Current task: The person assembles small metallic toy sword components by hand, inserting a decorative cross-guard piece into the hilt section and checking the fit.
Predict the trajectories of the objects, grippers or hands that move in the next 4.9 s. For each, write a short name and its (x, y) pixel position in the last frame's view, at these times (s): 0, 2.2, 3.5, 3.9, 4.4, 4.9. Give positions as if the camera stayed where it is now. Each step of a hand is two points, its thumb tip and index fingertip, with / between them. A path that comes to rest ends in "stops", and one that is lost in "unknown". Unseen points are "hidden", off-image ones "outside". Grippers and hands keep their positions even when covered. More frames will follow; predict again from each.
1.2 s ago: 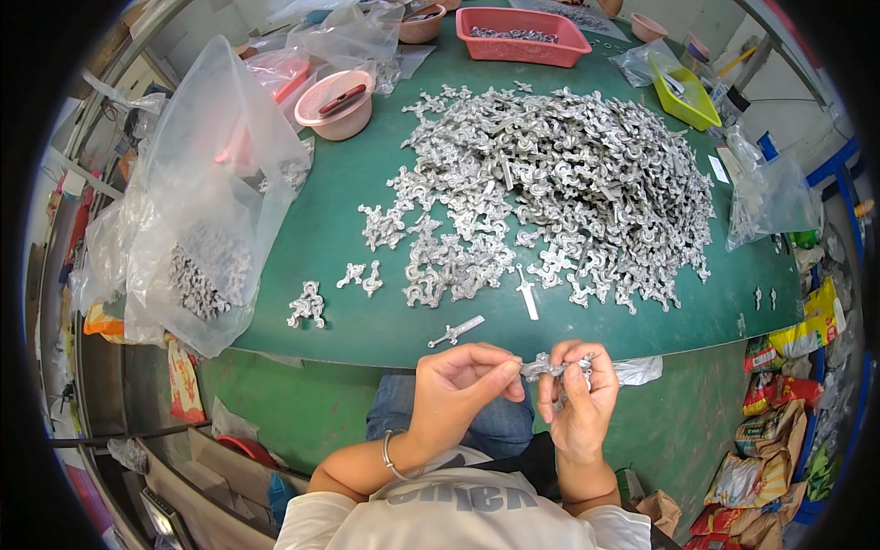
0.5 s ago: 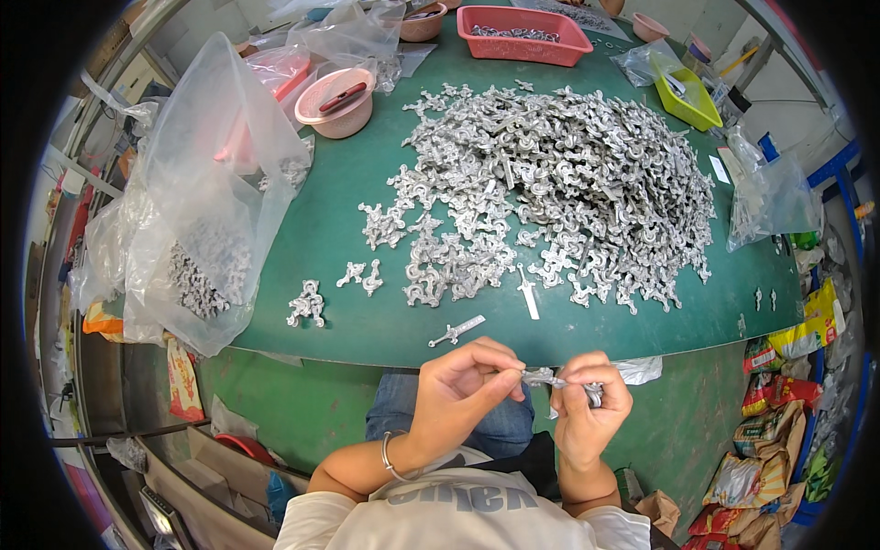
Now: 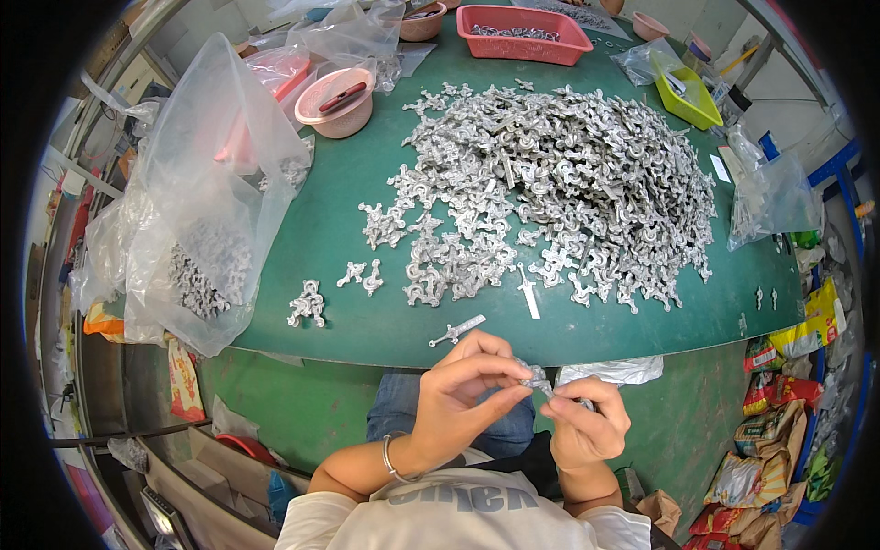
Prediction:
silver metal cross-guard piece: (538, 381) (683, 357) (776, 298) stops
silver metal cross-guard piece: (586, 404) (683, 384) (650, 333) (583, 360) (571, 365) (564, 374)
silver metal cross-guard piece: hidden hidden (653, 356) (607, 378) (606, 407) hidden
left hand: (524, 393)/(531, 369) (628, 370)/(640, 322) (572, 368)/(582, 344) (566, 376)/(570, 337) (553, 384)/(559, 344) (560, 386)/(568, 338)
right hand: (546, 403)/(554, 397) (663, 371)/(674, 356) (664, 320)/(654, 311) (588, 358)/(577, 339) (573, 394)/(579, 361) (598, 392)/(590, 366)

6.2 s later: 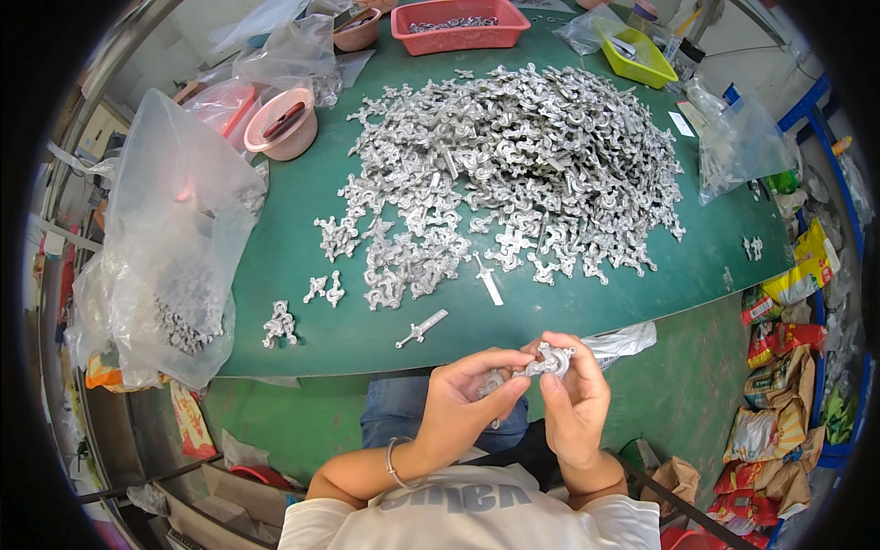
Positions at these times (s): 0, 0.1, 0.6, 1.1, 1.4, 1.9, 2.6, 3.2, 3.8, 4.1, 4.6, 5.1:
silver metal cross-guard piece: (492, 384) (492, 386) (487, 395) (485, 397) (484, 396) (487, 393) (484, 413) (492, 395) (495, 394) (497, 394) (487, 385) (488, 382)
silver metal cross-guard piece: (549, 362) (551, 365) (545, 373) (541, 374) (542, 378) (541, 380) (543, 385) (542, 382) (538, 386) (538, 386) (556, 379) (552, 373)
left hand: (524, 386)/(528, 363) (523, 386)/(527, 365) (525, 388)/(523, 375) (518, 384)/(521, 369) (520, 386)/(524, 370) (513, 391)/(528, 370) (509, 387)/(532, 380) (514, 393)/(527, 381) (514, 401)/(523, 385) (517, 399)/(526, 386) (518, 390)/(521, 373) (518, 380)/(525, 367)
right hand: (541, 382)/(548, 331) (540, 378)/(545, 340) (543, 378)/(544, 350) (542, 384)/(544, 357) (539, 387)/(551, 364) (542, 397)/(546, 394) (542, 402)/(544, 402) (545, 394)/(554, 392) (537, 398)/(553, 394) (537, 399)/(553, 394) (558, 387)/(572, 374) (579, 368)/(568, 369)

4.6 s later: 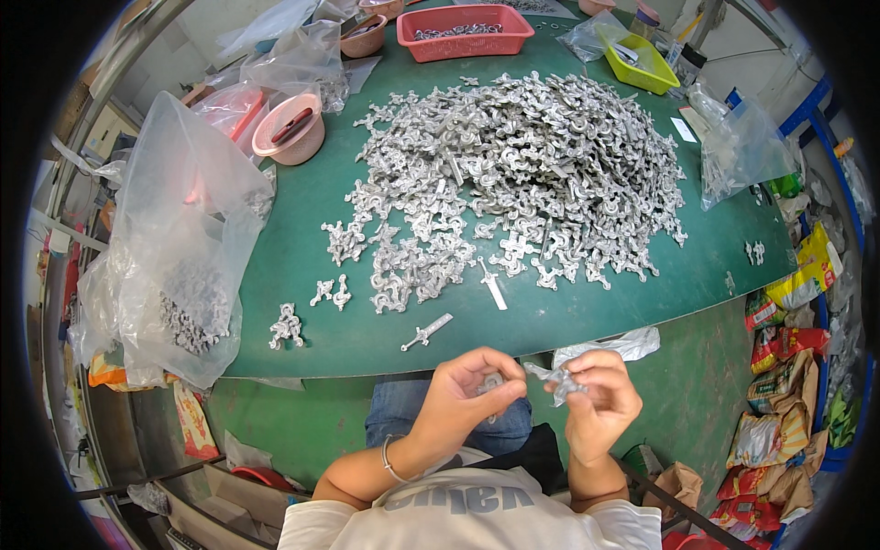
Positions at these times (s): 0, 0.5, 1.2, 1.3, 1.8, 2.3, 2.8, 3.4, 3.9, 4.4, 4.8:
silver metal cross-guard piece: (491, 386) (492, 384) (520, 377) (514, 353) (528, 324) (520, 354) (498, 384) (507, 392) (527, 365) (515, 376) (507, 392)
silver metal cross-guard piece: (558, 381) (554, 374) (587, 350) (636, 300) (755, 263) (751, 251) stops
left hand: (521, 392)/(524, 375) (521, 382)/(528, 369) (534, 362)/(539, 335) (524, 354)/(525, 319) (535, 339)/(535, 293) (528, 372)/(531, 317) (495, 411)/(487, 347) (493, 417)/(489, 361) (509, 386)/(522, 334) (494, 392)/(512, 343) (478, 399)/(503, 352)
right hand: (560, 389)/(573, 376) (581, 370)/(570, 372) (617, 340)/(604, 341) (660, 302)/(649, 305) (749, 261)/(747, 264) (543, 373)/(547, 348) (517, 399)/(526, 377) (521, 408)/(533, 390) (534, 394)/(552, 377) (518, 404)/(537, 389) (489, 428)/(516, 418)

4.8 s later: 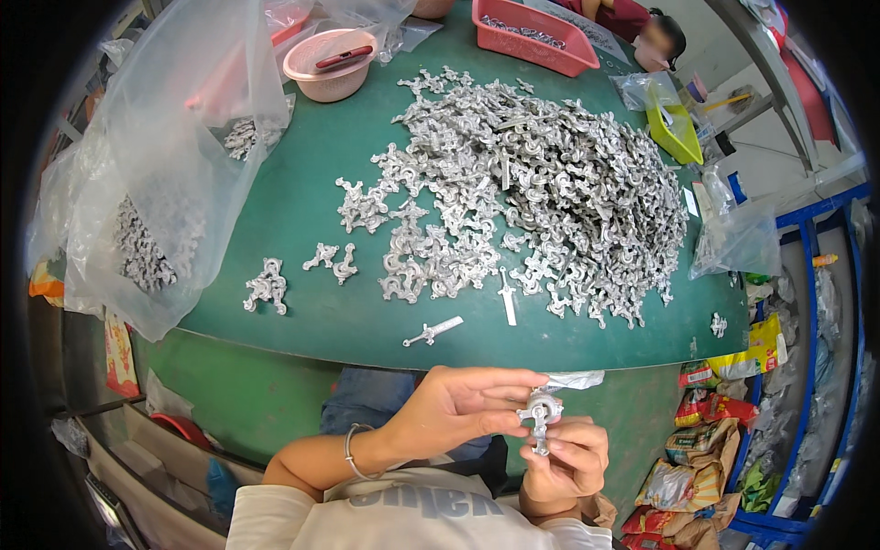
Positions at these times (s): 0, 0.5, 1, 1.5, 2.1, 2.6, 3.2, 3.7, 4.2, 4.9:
left hand: (516, 420)/(542, 377) (516, 426)/(542, 381) (516, 427)/(544, 384) (518, 429)/(542, 391) (519, 425)/(538, 399) (516, 423)/(537, 396) (517, 416)/(534, 403) (515, 398)/(525, 399) (508, 404)/(528, 380) (508, 405)/(527, 383)

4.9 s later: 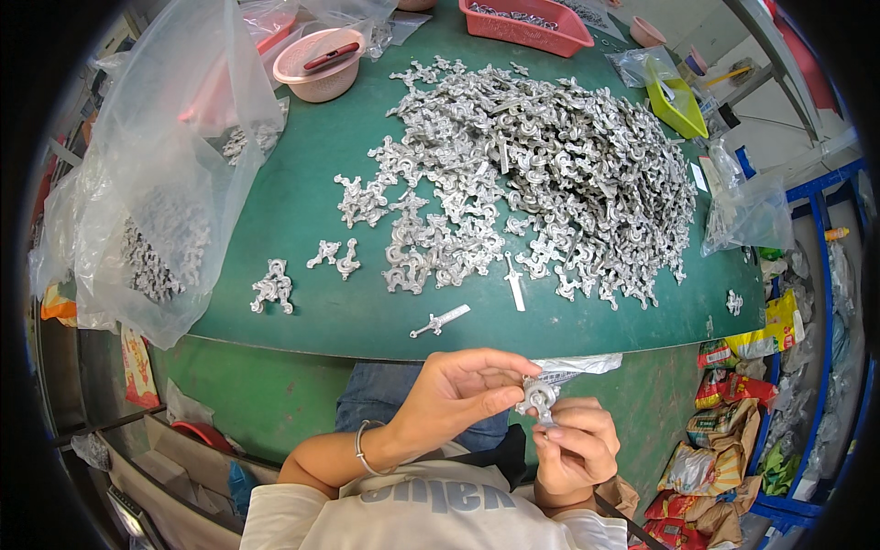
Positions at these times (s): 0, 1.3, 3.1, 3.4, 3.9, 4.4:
silver metal cross-guard piece: (539, 397) (542, 402) (527, 391) (528, 387) (505, 388) (499, 396)
left hand: (514, 394)/(534, 370) (519, 401)/(538, 374) (513, 392)/(541, 365) (509, 388)/(534, 363) (489, 373)/(540, 343) (484, 383)/(546, 337)
right hand: (525, 431)/(546, 426) (530, 434)/(547, 431) (538, 407)/(548, 411) (538, 408)/(546, 407) (520, 423)/(516, 418) (516, 431)/(512, 428)

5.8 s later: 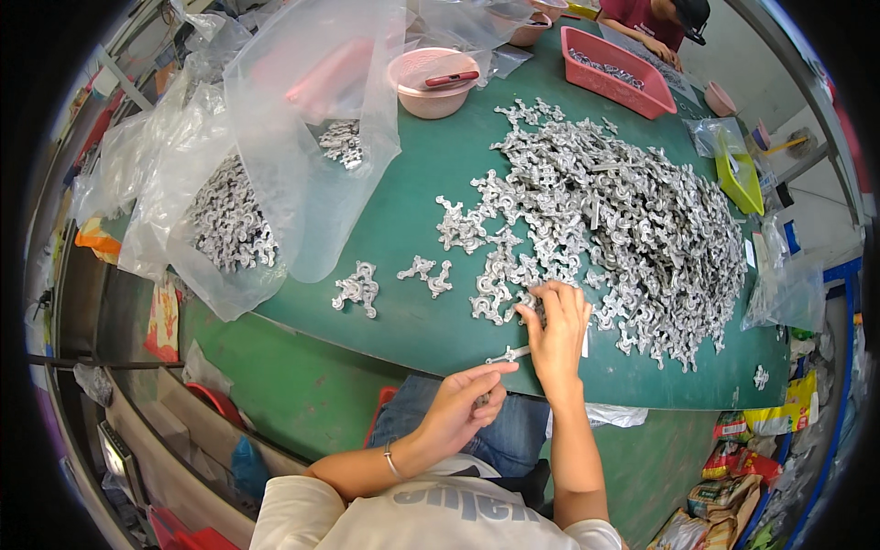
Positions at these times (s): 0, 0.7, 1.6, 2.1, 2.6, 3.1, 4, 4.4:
silver metal cross-guard piece: (484, 399) (482, 387) (448, 375) (429, 369) (445, 381) (446, 384) (446, 387) (338, 296)
silver metal cross-guard piece: (529, 301) (534, 384) (350, 291) hidden hidden hidden hidden hidden
silver metal cross-guard piece: hidden hidden (511, 309) (503, 349) (497, 383) (505, 397) (504, 401) hidden
left hand: (496, 375)/(514, 367) (519, 390)/(524, 365) (358, 291)/(354, 274) (465, 370)/(468, 330) (488, 386)/(494, 363) (489, 382)/(491, 390) (490, 396)/(498, 384) (356, 286)/(360, 277)
right hand: (522, 308)/(536, 294) (531, 392)/(544, 367) (509, 328)/(518, 310) (513, 361)/(511, 353) (511, 398)/(519, 389) (533, 399)/(526, 405) (511, 425)/(522, 412) (516, 325)/(528, 311)

